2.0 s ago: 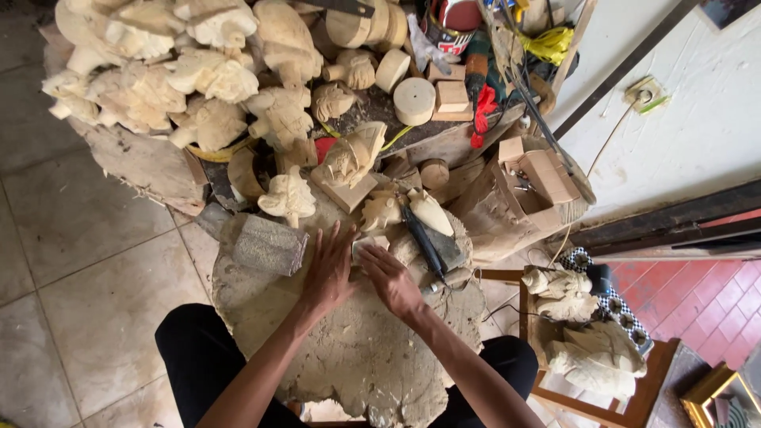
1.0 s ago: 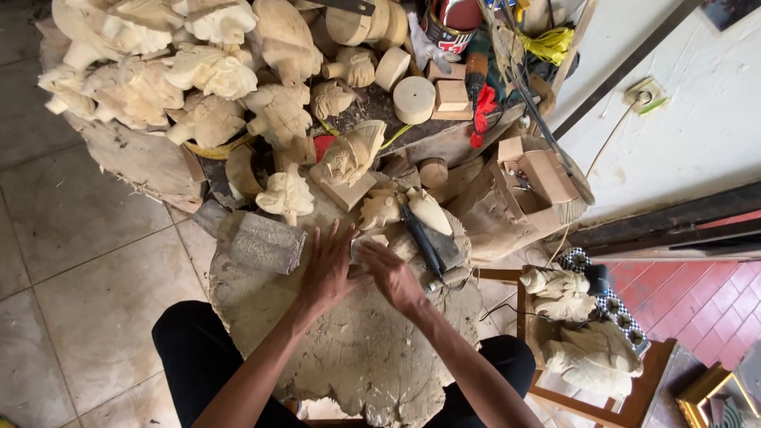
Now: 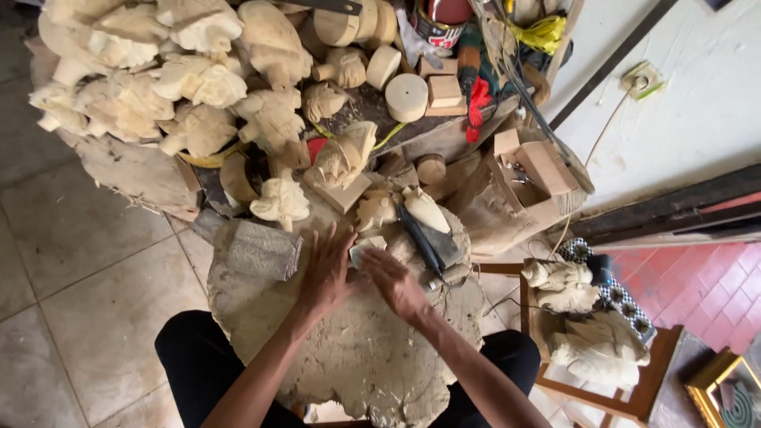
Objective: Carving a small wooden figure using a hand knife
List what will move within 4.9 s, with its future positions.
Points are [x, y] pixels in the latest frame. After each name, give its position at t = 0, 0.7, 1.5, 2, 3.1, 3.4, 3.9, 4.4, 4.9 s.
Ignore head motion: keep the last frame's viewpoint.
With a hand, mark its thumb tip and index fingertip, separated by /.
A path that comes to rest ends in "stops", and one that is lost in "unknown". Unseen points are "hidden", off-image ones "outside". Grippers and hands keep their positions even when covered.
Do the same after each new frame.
small maroon sandpaper piece: [357, 256] [376, 239] [354, 247] [353, 253] [373, 236] [356, 248] [393, 249] [397, 253] [374, 234]
left hand: [366, 280]/[355, 231] [373, 278]/[356, 230] [357, 269]/[352, 245] [361, 270]/[349, 249] [367, 273]/[351, 241] [367, 273]/[351, 241] [372, 272]/[369, 239] [365, 257]/[356, 234] [361, 267]/[354, 235]
right hand: [367, 269]/[358, 256] [377, 254]/[372, 243] [365, 260]/[357, 250] [368, 258]/[361, 248] [373, 250]/[366, 241] [368, 257]/[360, 247] [405, 241]/[393, 232] [402, 242]/[391, 234] [375, 253]/[367, 243]

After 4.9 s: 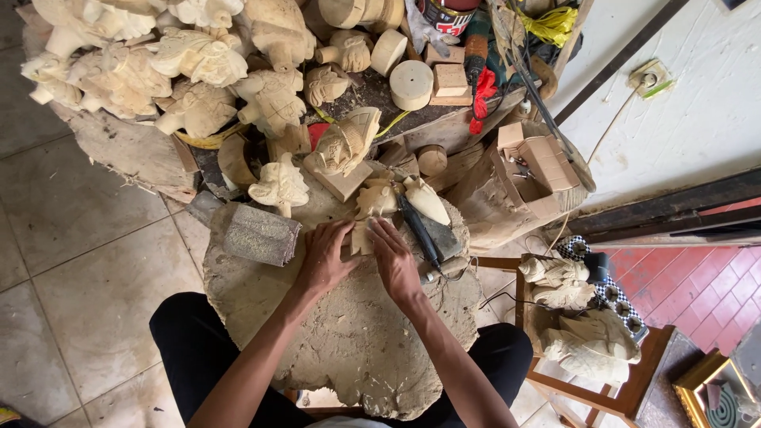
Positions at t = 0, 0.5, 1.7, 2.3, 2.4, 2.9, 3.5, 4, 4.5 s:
small maroon sandpaper piece: [372, 225] [357, 240] [371, 224] [387, 220] [388, 218] [360, 237] [372, 228] [382, 219] [374, 217]
left hand: [358, 258]/[352, 225] [357, 264]/[349, 230] [357, 259]/[349, 230] [363, 260]/[348, 231] [363, 260]/[349, 230] [364, 256]/[348, 230] [361, 250]/[348, 227] stops
right hand: [373, 244]/[365, 233] [364, 253]/[352, 242] [374, 244]/[366, 231] [388, 236]/[378, 224] [387, 239]/[375, 227] [375, 240]/[369, 226] [395, 232]/[387, 222] [389, 232]/[380, 220] [373, 236]/[366, 220]

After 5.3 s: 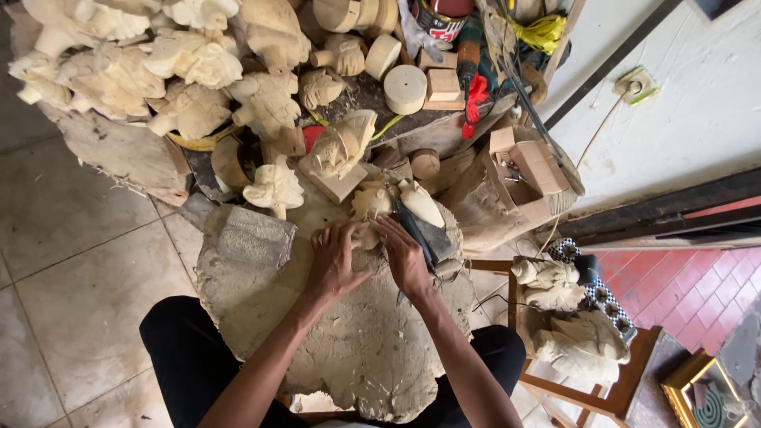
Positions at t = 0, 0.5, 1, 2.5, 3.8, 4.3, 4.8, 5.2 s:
small carved wooden block: [365, 235] [360, 237] [362, 236] [359, 242] [358, 237] [357, 225] [335, 218] [320, 214]
small maroon sandpaper piece: [377, 221] hidden hidden [365, 229] [382, 249] hidden hidden hidden
left hand: [369, 262]/[361, 224] [366, 256]/[356, 219] [364, 260]/[358, 216] [363, 261]/[349, 210] [360, 260]/[349, 209] [364, 249]/[349, 204] [353, 248]/[324, 207] [340, 260]/[315, 219]
right hand: [380, 235]/[371, 225] [373, 244]/[364, 236] [371, 241]/[362, 233] [364, 247]/[355, 234] [387, 247]/[382, 238] [366, 233]/[370, 209] [337, 230]/[341, 203] [332, 224]/[327, 202]

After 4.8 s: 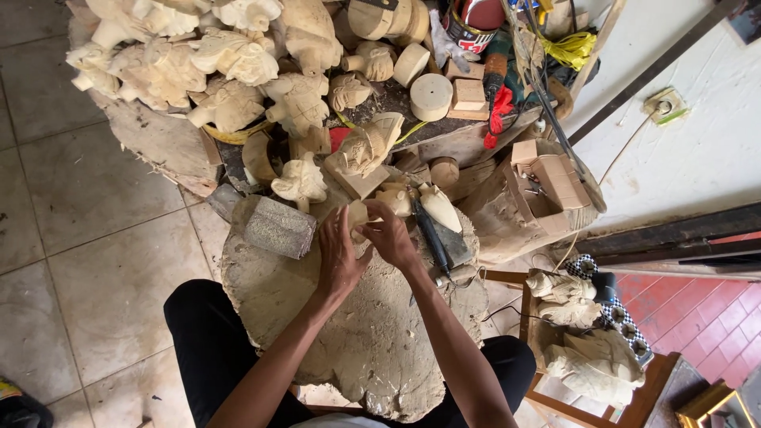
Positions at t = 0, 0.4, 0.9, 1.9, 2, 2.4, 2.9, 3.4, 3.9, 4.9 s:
small carved wooden block: [357, 218] [342, 212] [338, 209] stops
tan carved wooden head: [395, 200] [395, 200] [395, 200] [395, 200] [395, 200] [395, 200] [396, 204] [391, 213] stops
left hand: [372, 247]/[348, 205] [358, 258]/[337, 216] [356, 259]/[338, 219] [378, 253]/[363, 210] [388, 248]/[379, 206] [395, 230]/[389, 188] [389, 228]/[387, 190] [392, 233]/[388, 199] [393, 237]/[386, 205] [391, 240]/[384, 203]
right hand: [357, 229]/[363, 203] [353, 223]/[349, 201] [362, 227]/[352, 209] [426, 208]/[432, 187] [438, 215]/[447, 191] [429, 222]/[452, 196] [433, 220]/[445, 194] [433, 230]/[450, 204] [432, 226]/[455, 199] [432, 258]/[426, 237]

